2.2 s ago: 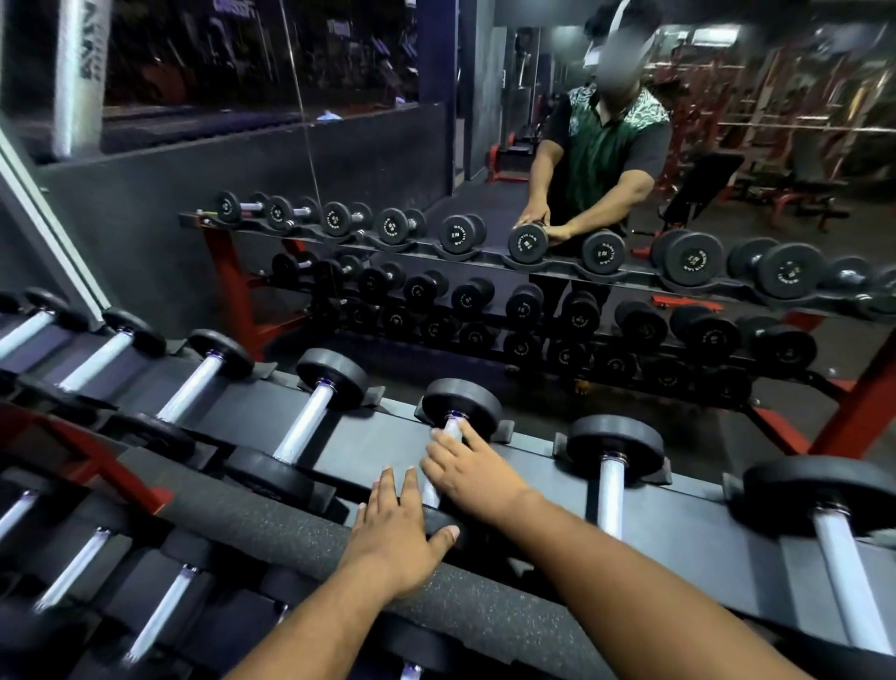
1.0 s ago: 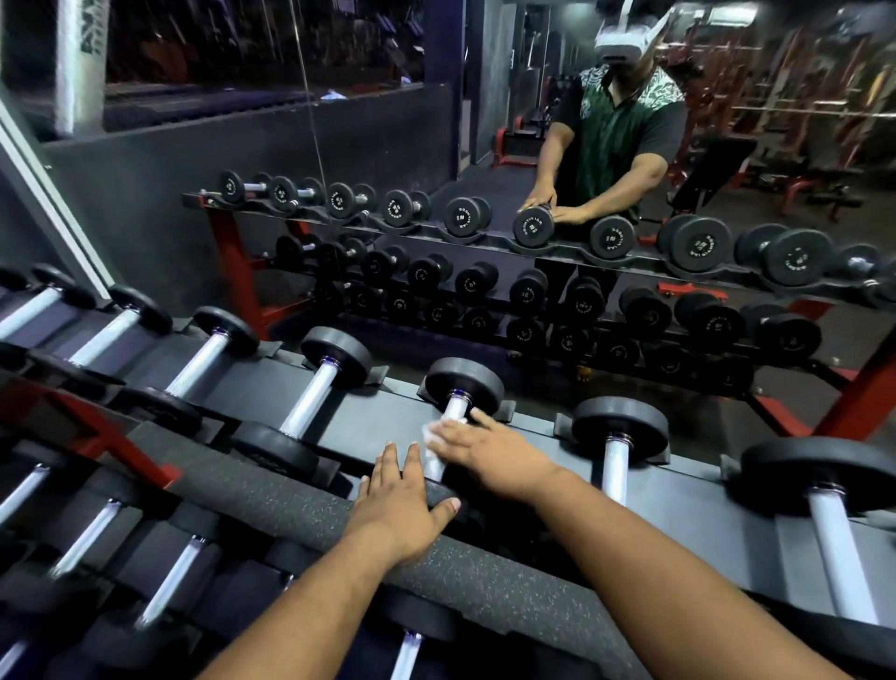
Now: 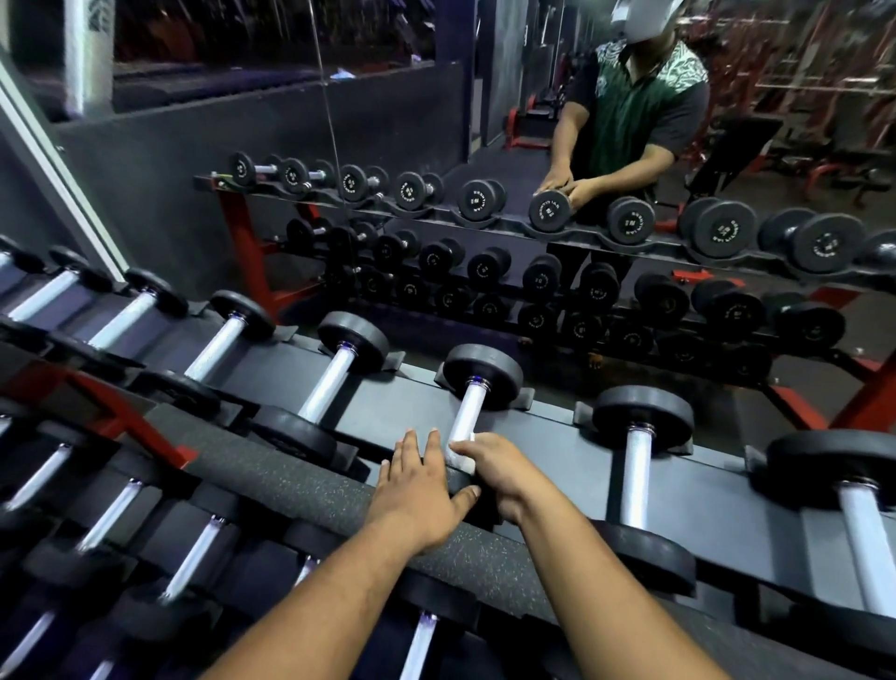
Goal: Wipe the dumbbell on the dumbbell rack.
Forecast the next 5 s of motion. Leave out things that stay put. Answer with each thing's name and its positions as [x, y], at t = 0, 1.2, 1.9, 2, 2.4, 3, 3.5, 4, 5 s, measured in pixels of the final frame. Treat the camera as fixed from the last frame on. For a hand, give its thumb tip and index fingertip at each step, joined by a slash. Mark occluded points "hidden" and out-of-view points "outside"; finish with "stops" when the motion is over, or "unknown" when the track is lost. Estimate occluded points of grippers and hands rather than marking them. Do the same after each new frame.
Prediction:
small white wipe: [462, 458] [453, 426] [462, 407] [463, 430] [542, 447] [634, 464] [647, 445] [634, 450] [634, 492]
left hand: [475, 480]/[430, 421] [476, 483]/[431, 422] [474, 481]/[431, 420] [476, 482]/[432, 420] [485, 489]/[431, 432] [701, 568]/[604, 490] [684, 557]/[598, 486] [686, 556]/[598, 486] [678, 554]/[594, 487]
right hand: [447, 446]/[443, 451] [468, 466]/[435, 449] [482, 442]/[461, 406] [492, 467]/[458, 437] [569, 471]/[542, 450] [666, 505]/[623, 461] [681, 504]/[640, 438] [668, 487]/[623, 440] [653, 521]/[621, 498]

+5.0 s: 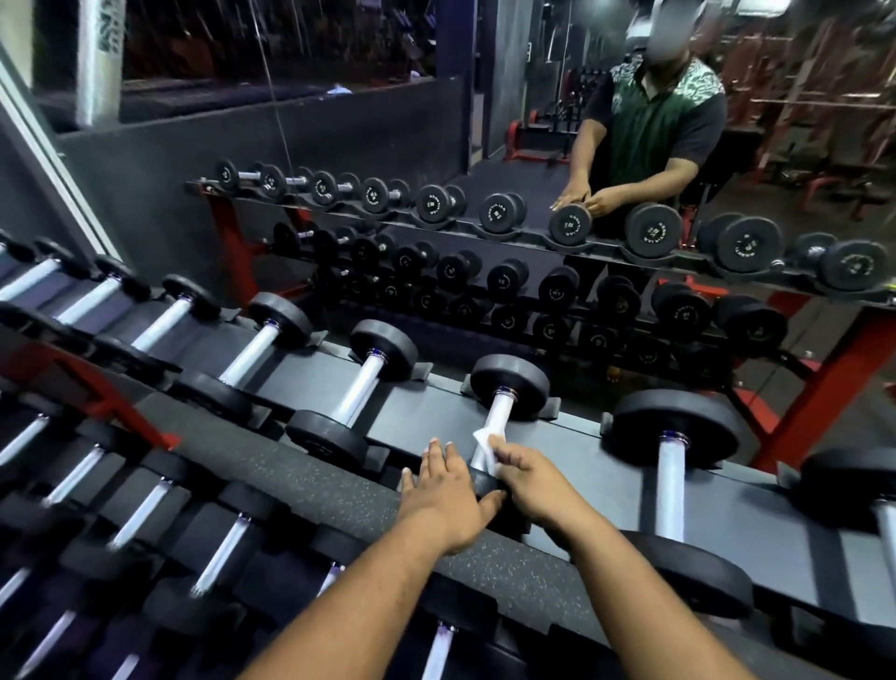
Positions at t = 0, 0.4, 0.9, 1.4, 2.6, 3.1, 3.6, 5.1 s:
small white wipe: [486, 444] [499, 449] [496, 456] [493, 456] [500, 432] [501, 420] [487, 414] [625, 469]
left hand: [499, 488]/[446, 436] [499, 487]/[446, 436] [499, 487]/[447, 437] [501, 488]/[447, 437] [500, 489]/[448, 437] [502, 488]/[449, 435] [502, 487]/[448, 437] [521, 494]/[457, 435]
right hand: [497, 467]/[477, 450] [495, 456]/[486, 465] [488, 469]/[476, 474] [484, 434]/[478, 445] [494, 423]/[487, 422] [505, 427]/[493, 417] [487, 444]/[483, 439] [669, 503]/[610, 467]

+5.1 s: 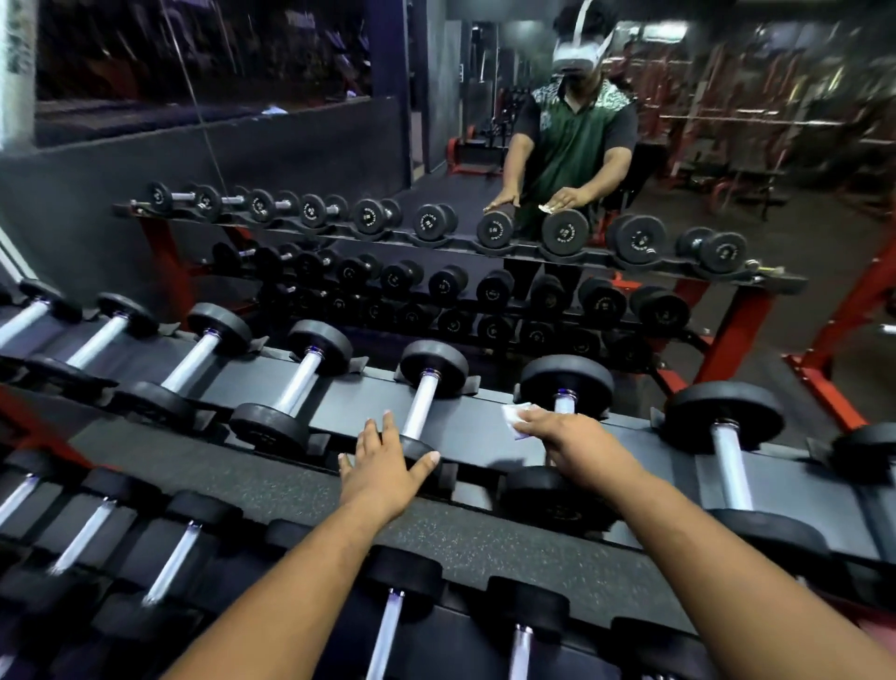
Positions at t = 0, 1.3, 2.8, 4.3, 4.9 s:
small white wipe: [518, 419] [555, 438] [567, 419] [552, 433] [564, 424]
left hand: [434, 448]/[382, 408] [604, 488]/[533, 438] stops
right hand: [552, 441]/[507, 419] [580, 453]/[543, 432] [582, 421]/[569, 410] [589, 444]/[544, 433] [568, 448]/[550, 424]

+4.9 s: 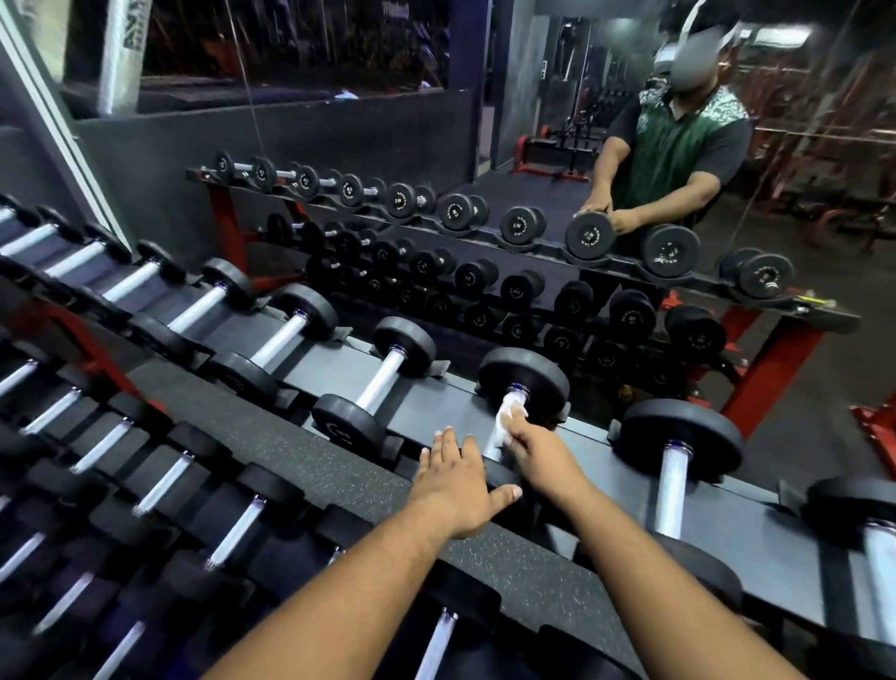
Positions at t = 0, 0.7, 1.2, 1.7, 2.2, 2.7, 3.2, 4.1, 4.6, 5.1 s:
small white wipe: [510, 418] [496, 441] [508, 418] [500, 412] [497, 440] [511, 411] [500, 409] [485, 430] [501, 408] [498, 424]
right hand: [506, 441]/[497, 415] [500, 447]/[486, 449] [497, 394]/[498, 403] [490, 388]/[486, 403] [489, 416]/[487, 434] [520, 430]/[503, 411] [499, 448]/[499, 444] [510, 465]/[474, 446] [531, 440]/[502, 420] [524, 448]/[492, 412]

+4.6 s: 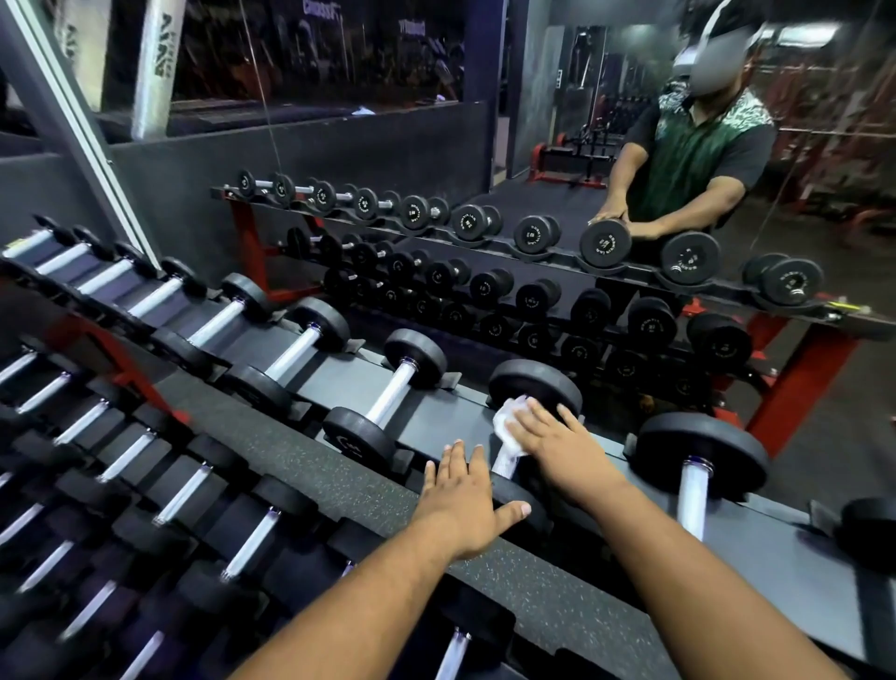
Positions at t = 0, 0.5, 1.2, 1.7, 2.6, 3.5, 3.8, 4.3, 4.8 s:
small white wipe: [511, 423] [508, 440] [509, 437] [528, 418] [516, 428] [500, 457] [529, 428] [498, 439] [564, 494]
right hand: [542, 457]/[512, 436] [535, 465]/[502, 428] [546, 458]/[505, 434] [511, 441]/[519, 423] [511, 424]/[506, 426] [494, 447]/[491, 456] [527, 439]/[515, 429] [513, 464]/[491, 450] [590, 506]/[568, 475]

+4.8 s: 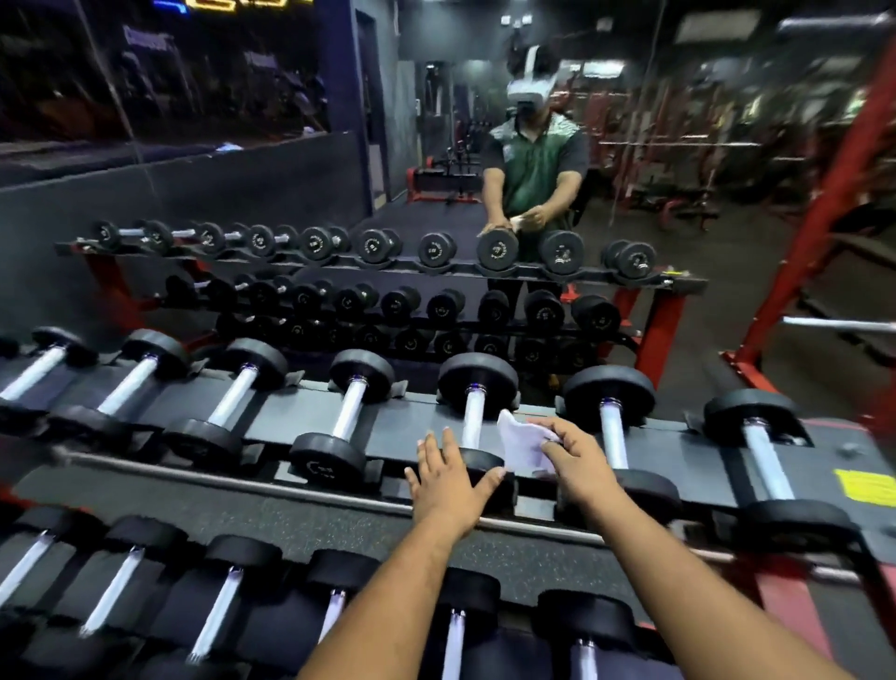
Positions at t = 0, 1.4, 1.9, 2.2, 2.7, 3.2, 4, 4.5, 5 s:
small white wipe: [525, 444] [704, 656] [744, 640] [800, 615] [731, 567] [652, 431] [613, 452] [612, 413] [619, 427]
left hand: [500, 466]/[441, 427] [693, 597]/[675, 600] [719, 623]/[738, 605] [750, 597]/[786, 599] [717, 568]/[724, 548] [669, 479]/[601, 444] stops
right hand: [546, 447]/[525, 428] [713, 643]/[700, 640] [768, 629]/[730, 601] [812, 600]/[801, 589] [747, 563]/[722, 533] [672, 438]/[661, 429] [647, 461]/[608, 450] [650, 446]/[610, 412] [627, 451]/[608, 434]

